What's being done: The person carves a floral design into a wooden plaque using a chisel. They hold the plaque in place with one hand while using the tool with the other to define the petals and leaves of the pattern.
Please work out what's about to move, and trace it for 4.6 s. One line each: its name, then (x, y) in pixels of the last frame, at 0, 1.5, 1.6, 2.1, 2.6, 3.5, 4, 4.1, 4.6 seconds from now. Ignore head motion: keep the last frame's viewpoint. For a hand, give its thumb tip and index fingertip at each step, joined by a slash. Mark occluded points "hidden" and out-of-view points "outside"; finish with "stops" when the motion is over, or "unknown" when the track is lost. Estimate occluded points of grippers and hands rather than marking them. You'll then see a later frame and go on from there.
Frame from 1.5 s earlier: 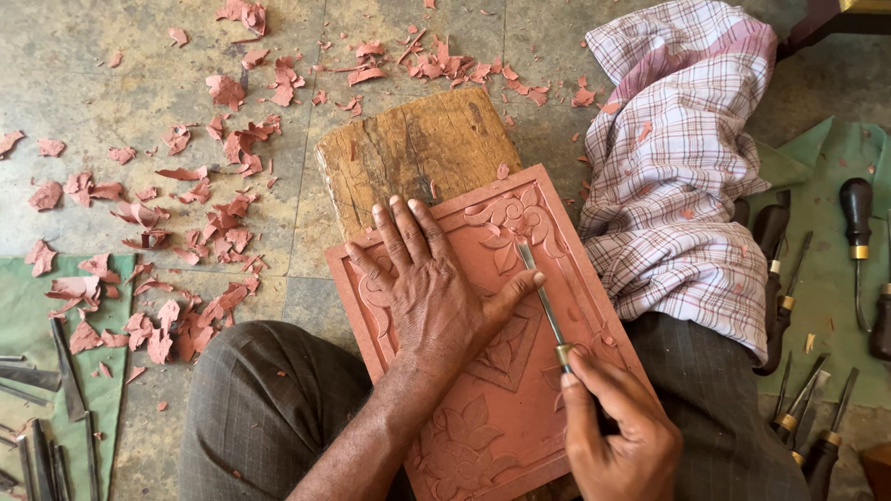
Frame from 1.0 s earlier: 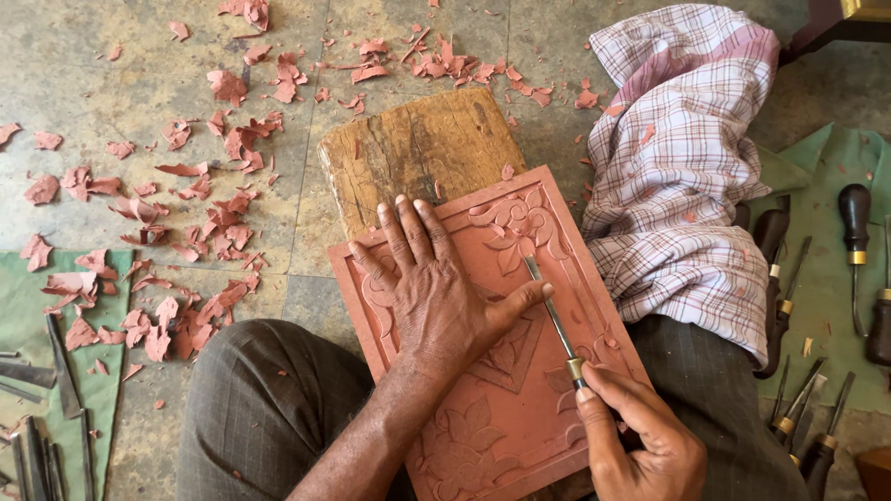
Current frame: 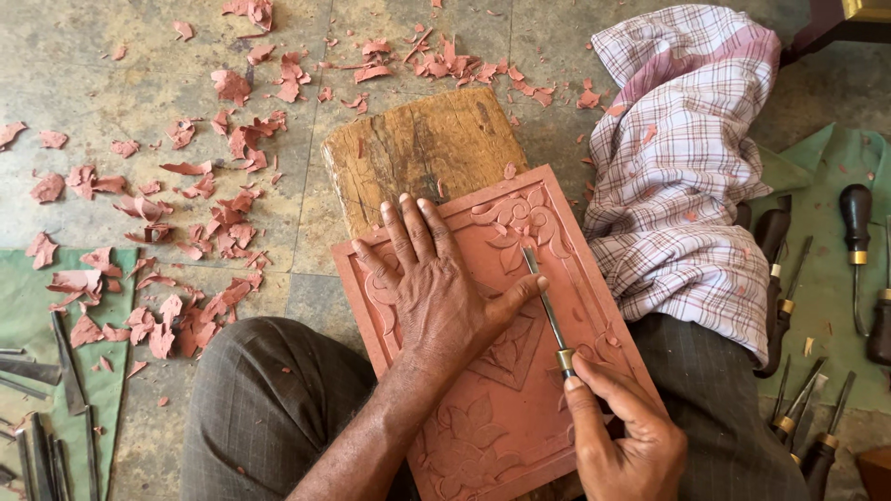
chisel with black handle and brass ferrule: (562, 344) (552, 333) (549, 333) (545, 334) (553, 348) (559, 346) (553, 333) (584, 328) (572, 354)
left hand: (542, 284)/(415, 207) (539, 278)/(408, 201) (539, 278)/(407, 201) (535, 276)/(406, 203) (542, 288)/(408, 202) (541, 287)/(405, 202) (517, 258)/(404, 195) (508, 251)/(404, 191) (542, 300)/(408, 200)
right hand: (573, 383)/(577, 358) (558, 372)/(564, 350) (556, 373)/(562, 351) (550, 370)/(556, 347) (557, 389)/(562, 360) (566, 388)/(571, 360) (566, 375)/(572, 348) (580, 382)/(585, 354) (580, 394)/(580, 372)

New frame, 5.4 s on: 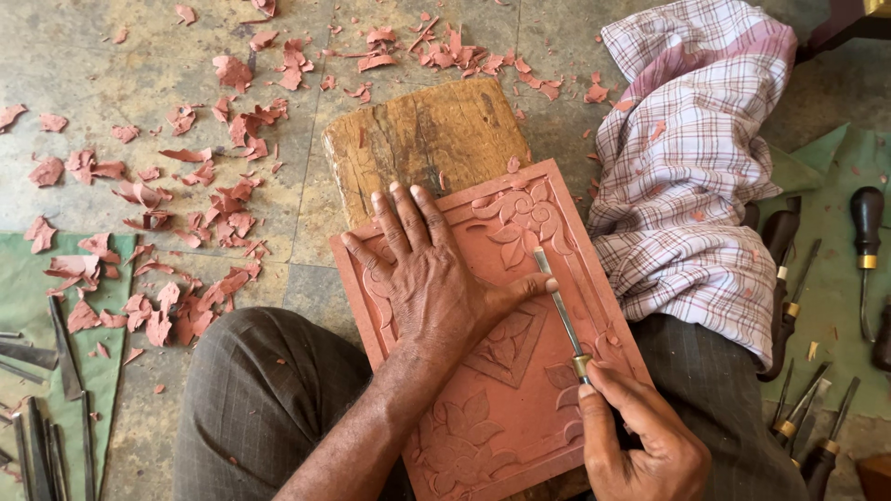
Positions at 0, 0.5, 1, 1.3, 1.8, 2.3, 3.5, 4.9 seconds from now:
chisel with black handle and brass ferrule: (578, 349) (578, 352) (573, 334) (598, 331) (575, 348) (577, 327) (573, 352) (572, 336)
left hand: (548, 291)/(411, 191) (551, 292)/(411, 192) (545, 278)/(409, 195) (547, 288)/(408, 192) (547, 291)/(410, 196) (533, 259)/(405, 187) (548, 291)/(412, 196) (509, 241)/(411, 187)
right hand: (589, 391)/(589, 374) (587, 394)/(588, 375) (587, 370)/(589, 350) (601, 381)/(605, 357) (590, 389)/(592, 366) (579, 373)/(588, 347) (586, 393)/(586, 369) (574, 390)/(583, 359)

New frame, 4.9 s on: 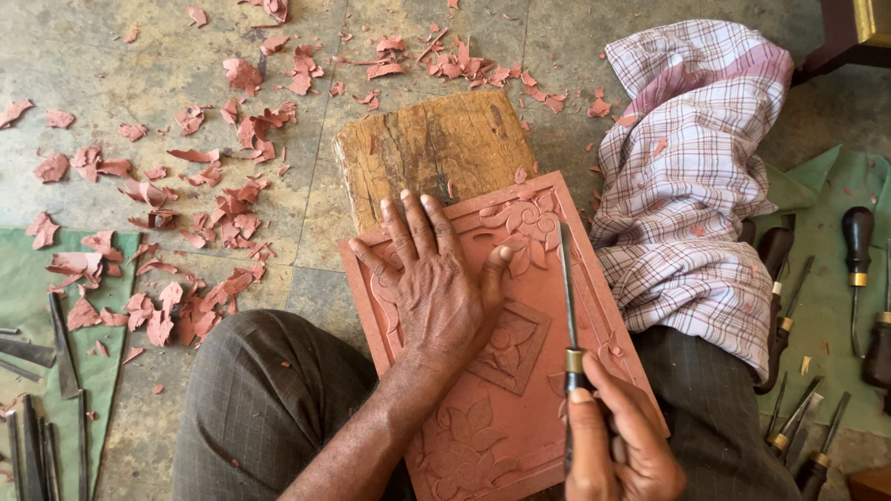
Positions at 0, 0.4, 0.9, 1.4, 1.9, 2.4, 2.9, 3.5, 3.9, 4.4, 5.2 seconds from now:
chisel with black handle and brass ferrule: (574, 344) (623, 363) (686, 385) (650, 389) (590, 362) (648, 310) (676, 300) (614, 397) (615, 394) (541, 344) (525, 351)
reddish carved floral plaque: (507, 348) (496, 334) (496, 334) (496, 334) (506, 325) (554, 274) (555, 275) (572, 307) (572, 307) (543, 264) (538, 270)
worn wooden work block: (473, 269) (473, 269) (473, 269) (473, 269) (486, 281) (504, 247) (509, 264) (519, 276) (531, 309) (489, 282) (489, 282)
left hand: (512, 249)/(416, 193) (476, 156)/(404, 62) (338, 310)/(331, 312) (405, 183)/(374, 148) (393, 157)/(348, 149) (331, 269)/(297, 284) (378, 339)/(319, 337) (449, 223)/(372, 156) (411, 244)/(375, 250) (491, 311)/(374, 206) (485, 316)/(375, 203)
right hand: (575, 398)/(584, 367) (614, 412)/(640, 383) (638, 418)/(659, 404) (617, 424)/(622, 407) (578, 390)/(589, 376) (632, 334)/(645, 321) (659, 327)/(670, 315) (600, 432)/(600, 413) (613, 437)/(625, 396) (551, 390)/(558, 358) (529, 388)/(544, 364)

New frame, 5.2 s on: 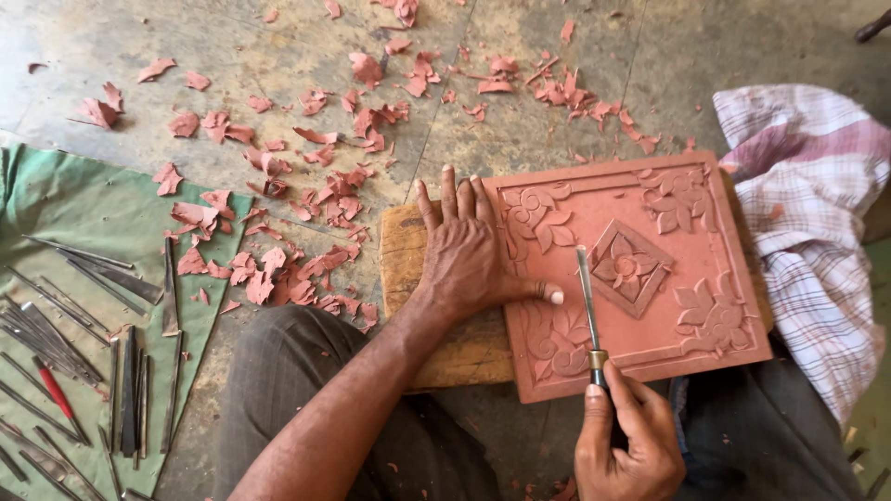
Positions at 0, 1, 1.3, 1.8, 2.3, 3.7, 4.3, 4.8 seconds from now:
chisel with black handle and brass ferrule: (596, 345) (576, 342) (576, 341) (579, 339) (580, 330) stops
left hand: (558, 306)/(471, 180) (565, 291)/(475, 173) (565, 290)/(474, 172) (565, 287)/(473, 173) (566, 274)/(472, 170) stops
right hand: (593, 382)/(614, 361) (573, 386)/(589, 364) (574, 386)/(587, 366) (579, 382)/(591, 363) stops

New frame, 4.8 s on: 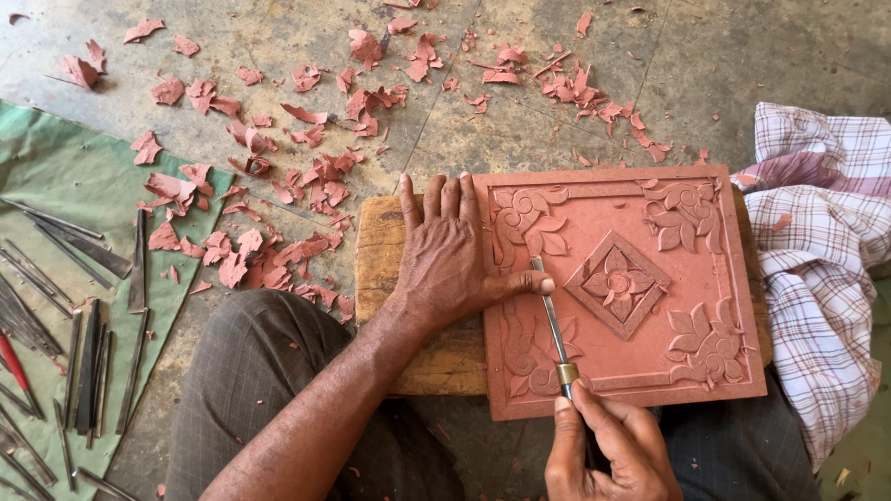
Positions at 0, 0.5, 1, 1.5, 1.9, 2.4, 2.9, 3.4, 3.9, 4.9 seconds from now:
chisel with black handle and brass ferrule: (564, 358) (572, 346) (575, 319) (570, 353) (566, 349) (570, 351) (553, 344) (558, 336) (575, 317) (553, 359)
left hand: (551, 297)/(461, 177) (555, 284)/(458, 174) (556, 274)/(455, 174) (553, 298)/(457, 176) (552, 291)/(458, 177) (550, 289)/(459, 177) (546, 278)/(458, 175) (548, 272)/(455, 173) (551, 259)/(454, 175) (548, 304)/(455, 175)
right hand: (563, 405)/(576, 387) (577, 384)/(593, 368) (586, 361)/(600, 342) (575, 396)/(590, 377) (571, 391)/(584, 375) (577, 391)/(589, 374) (555, 383)/(568, 369) (560, 379)/(569, 364) (590, 356)/(597, 337) (547, 404)/(564, 382)

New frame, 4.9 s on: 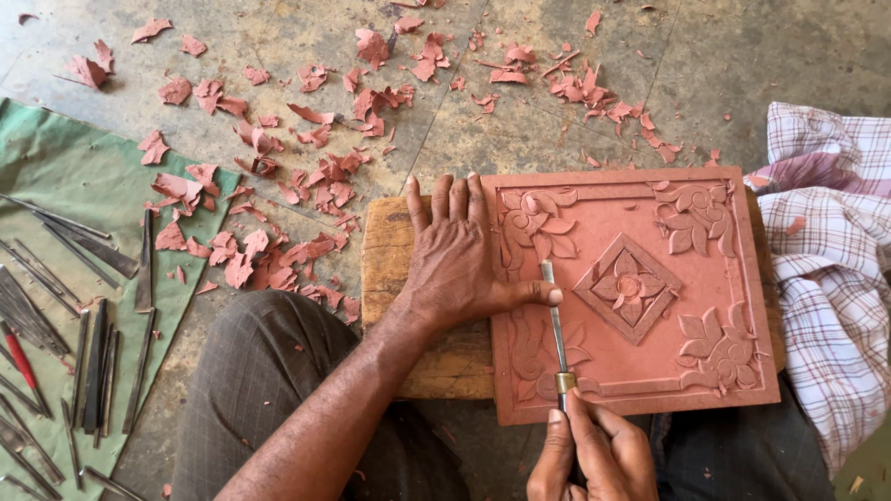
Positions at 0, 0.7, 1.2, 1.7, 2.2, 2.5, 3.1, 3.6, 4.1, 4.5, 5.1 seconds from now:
chisel with black handle and brass ferrule: (564, 366) (561, 363) (571, 356) (588, 346) (581, 347) (593, 338) (602, 348) (568, 359) (572, 360) stops
left hand: (560, 310)/(466, 178) (557, 306)/(466, 179) (560, 299)/(463, 177) (562, 289)/(460, 175) (561, 290)/(462, 176) (564, 285)/(461, 175) (562, 302)/(462, 178) (561, 302)/(464, 178) stops
right hand: (557, 413)/(575, 390) (556, 408)/(573, 383) (569, 405)/(586, 383) (595, 384)/(607, 365) (586, 389)/(599, 372) (606, 378)/(619, 356) (610, 402)/(622, 376) (566, 406)/(579, 384) (574, 408)/(588, 388) (571, 405)/(586, 384) (577, 401)/(591, 383)

